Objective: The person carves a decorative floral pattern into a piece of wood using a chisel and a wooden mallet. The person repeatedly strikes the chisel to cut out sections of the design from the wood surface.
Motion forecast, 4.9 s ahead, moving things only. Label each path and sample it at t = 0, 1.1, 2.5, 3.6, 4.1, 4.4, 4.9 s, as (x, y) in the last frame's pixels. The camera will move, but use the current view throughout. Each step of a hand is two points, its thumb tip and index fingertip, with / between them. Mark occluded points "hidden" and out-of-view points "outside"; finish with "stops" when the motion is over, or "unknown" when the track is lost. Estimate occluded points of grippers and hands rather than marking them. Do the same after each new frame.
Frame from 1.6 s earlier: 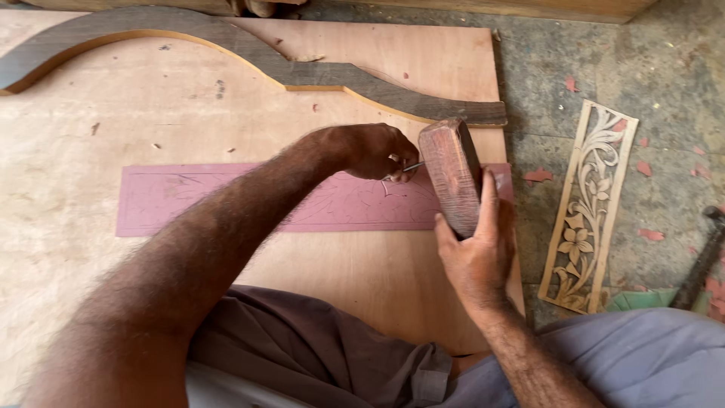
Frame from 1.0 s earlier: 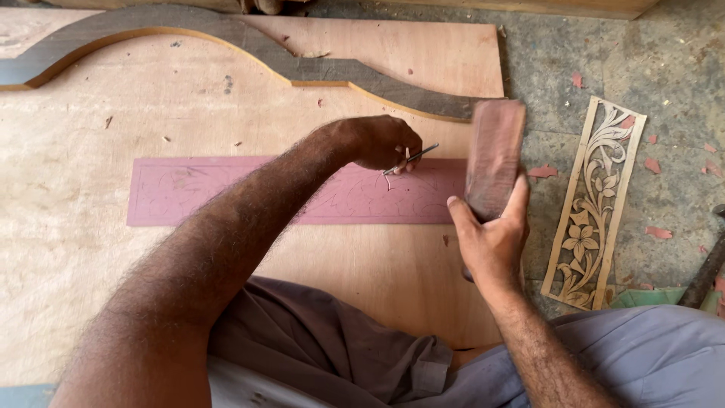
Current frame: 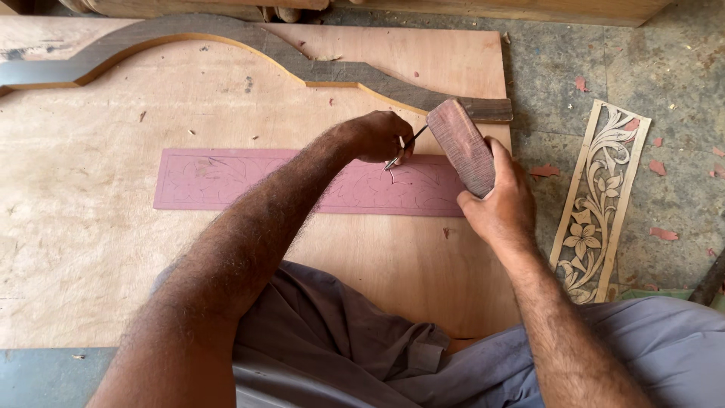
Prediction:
wooden mallet: (467, 154) (480, 123) (452, 98) (436, 105) (440, 106) (479, 93) (568, 141)
thin metal chisel: (408, 145) (398, 144) (387, 135) (378, 135) (375, 148) (371, 169) (387, 158)
left hand: (393, 149)/(404, 158) (393, 160)/(399, 154) (382, 155)/(389, 149) (381, 151)/(383, 150) (385, 156)/(387, 153) (378, 183)/(380, 178) (397, 157)/(392, 157)
right hand: (463, 194)/(498, 140) (465, 167)/(489, 113) (460, 138)/(474, 75) (448, 133)/(439, 74) (459, 133)/(443, 78) (490, 128)/(488, 61) (562, 182)/(595, 144)

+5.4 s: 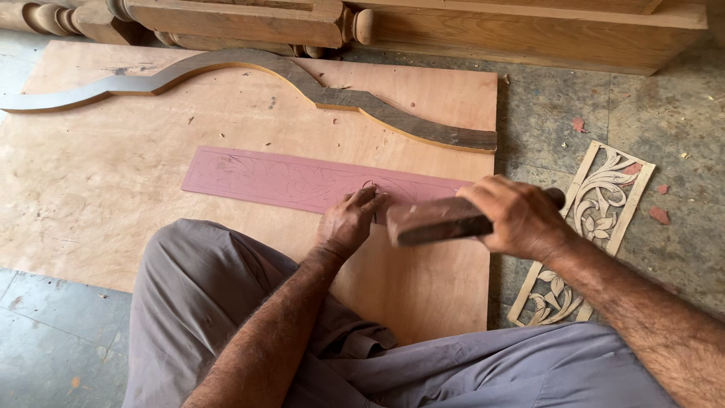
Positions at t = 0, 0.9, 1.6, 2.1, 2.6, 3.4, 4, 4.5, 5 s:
wooden mallet: (459, 218) (435, 222) (437, 220) (508, 171) (533, 167) (560, 155) (492, 146) (469, 146) (447, 168)
thin metal chisel: (372, 197) hidden hidden (357, 177) (387, 197) (349, 183) (409, 182) stops
left hand: (368, 204)/(384, 194) (367, 200)/(378, 191) (365, 202)/(380, 192) (370, 175)/(378, 176) (388, 189)/(390, 187) (352, 183)/(355, 175) (403, 193)/(410, 191) (403, 195)/(408, 194) (408, 198)/(411, 196)
right hand: (466, 220)/(464, 193) (458, 229)/(446, 197) (460, 222)/(454, 196) (512, 194)/(529, 162) (531, 190)/(553, 163) (509, 183)/(550, 160) (476, 177)/(502, 140) (461, 180)/(481, 133) (453, 200)/(463, 145)

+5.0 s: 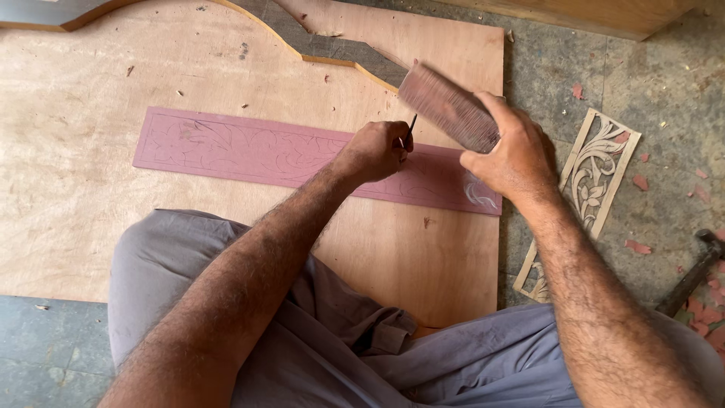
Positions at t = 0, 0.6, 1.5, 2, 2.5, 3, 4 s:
wooden mallet: (462, 118) (482, 97) (473, 117) (474, 126) (485, 131) (483, 146) (476, 172)
thin metal chisel: (408, 135) (408, 140) (408, 147) (409, 155) (410, 158) (409, 159) (405, 164)
left hand: (404, 150)/(407, 149) (402, 151)/(407, 151) (405, 154)/(408, 155) (404, 160)/(407, 165) (404, 164)/(405, 169) (402, 165)/(405, 171) (396, 170)/(394, 176)
right hand: (469, 155)/(483, 91) (471, 152)/(494, 95) (469, 162)/(493, 112) (461, 170)/(489, 127) (464, 177)/(495, 136) (454, 190)/(486, 160) (442, 208)/(484, 175)

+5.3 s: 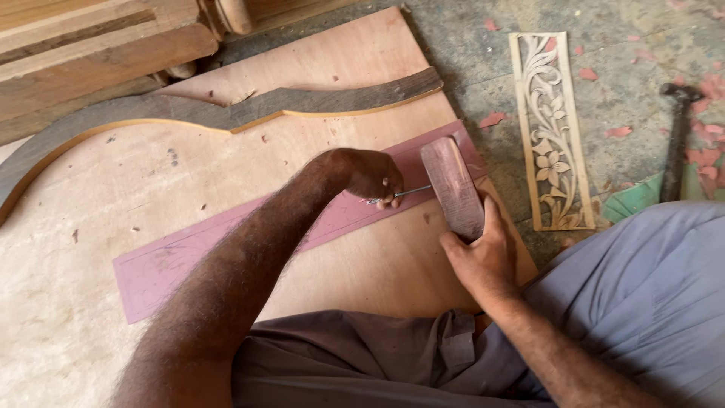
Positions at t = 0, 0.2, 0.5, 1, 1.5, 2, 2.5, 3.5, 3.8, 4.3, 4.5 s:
wooden mallet: (458, 198) (453, 205) (450, 206) (439, 201) (559, 106) (453, 106) (429, 132) (435, 141) (438, 139) (449, 138) (448, 148)
thin metal chisel: (401, 194) (398, 200) (359, 155) (315, 179) (325, 172) (365, 169) (374, 164) (380, 175) (380, 175) (383, 177) (385, 180)
left hand: (387, 200)/(395, 207) (387, 202)/(394, 208) (342, 169)/(352, 176) (324, 180)/(334, 183) (337, 178)/(337, 170) (367, 185)/(369, 174) (376, 186)/(377, 179) (376, 190)/(380, 185) (376, 188)/(380, 185) (376, 189)/(383, 187) (376, 193)/(385, 190)
right hand: (448, 232)/(479, 190) (446, 238)/(478, 199) (440, 239)/(466, 204) (428, 232)/(448, 199) (512, 154)/(544, 116) (453, 151)/(467, 95) (439, 164)/(436, 99) (447, 172)/(444, 108) (445, 178)/(447, 117) (450, 185)/(462, 122) (451, 188)/(466, 122)

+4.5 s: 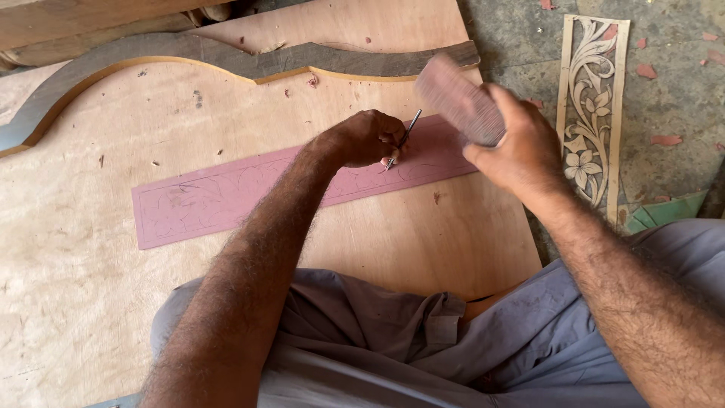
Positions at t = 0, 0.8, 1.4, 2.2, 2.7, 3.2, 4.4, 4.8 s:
wooden mallet: (470, 111) (476, 116) (472, 104) (471, 118) (474, 130) (464, 154) (458, 82) (450, 111)
thin metal chisel: (403, 138) (398, 130) (404, 137) (406, 144) (408, 149) (406, 157) (397, 133) (344, 119)
left hand: (393, 150)/(401, 149) (394, 143)/(399, 141) (400, 148)/(402, 149) (399, 154)/(403, 157) (398, 160)/(402, 163) (395, 161)/(404, 169) (387, 145)/(391, 142) (348, 138)/(350, 148)
right hand: (466, 152)/(492, 87) (464, 158)/(489, 104) (459, 150)/(487, 84) (459, 164)/(493, 106) (458, 173)/(492, 121) (455, 192)/(494, 140) (459, 127)/(471, 62) (452, 148)/(463, 103)

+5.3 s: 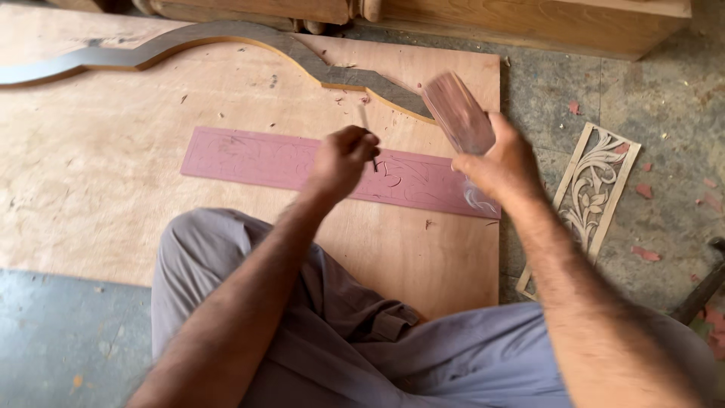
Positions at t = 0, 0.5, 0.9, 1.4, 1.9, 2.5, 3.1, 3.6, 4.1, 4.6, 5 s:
wooden mallet: (466, 122) (509, 142) (489, 163) (477, 162) (475, 168) (463, 184) (463, 204) (433, 191) (441, 202) (485, 185) (555, 77)
thin metal chisel: (369, 138) (376, 152) (413, 159) (417, 166) (419, 167) (417, 174) (416, 181) hidden hidden hidden hidden
left hand: (371, 139)/(375, 142) (377, 156)/(382, 151) (405, 162)/(422, 164) (409, 169)/(420, 174) (415, 172)/(415, 178) (406, 172)/(412, 183) (398, 177)/(411, 189) (238, 87)/(243, 123) (204, 246)/(232, 270) (271, 332)/(326, 336) (376, 164)/(383, 179)
right hand: (456, 167)/(478, 121) (473, 177)/(510, 148) (460, 176)/(497, 161) (449, 184)/(486, 147) (450, 191)/(483, 163) (441, 205)/(482, 176) (431, 213)/(476, 197) (407, 196)/(432, 185) (414, 208)/(439, 198) (454, 184)/(485, 166) (521, 117)/(562, 71)

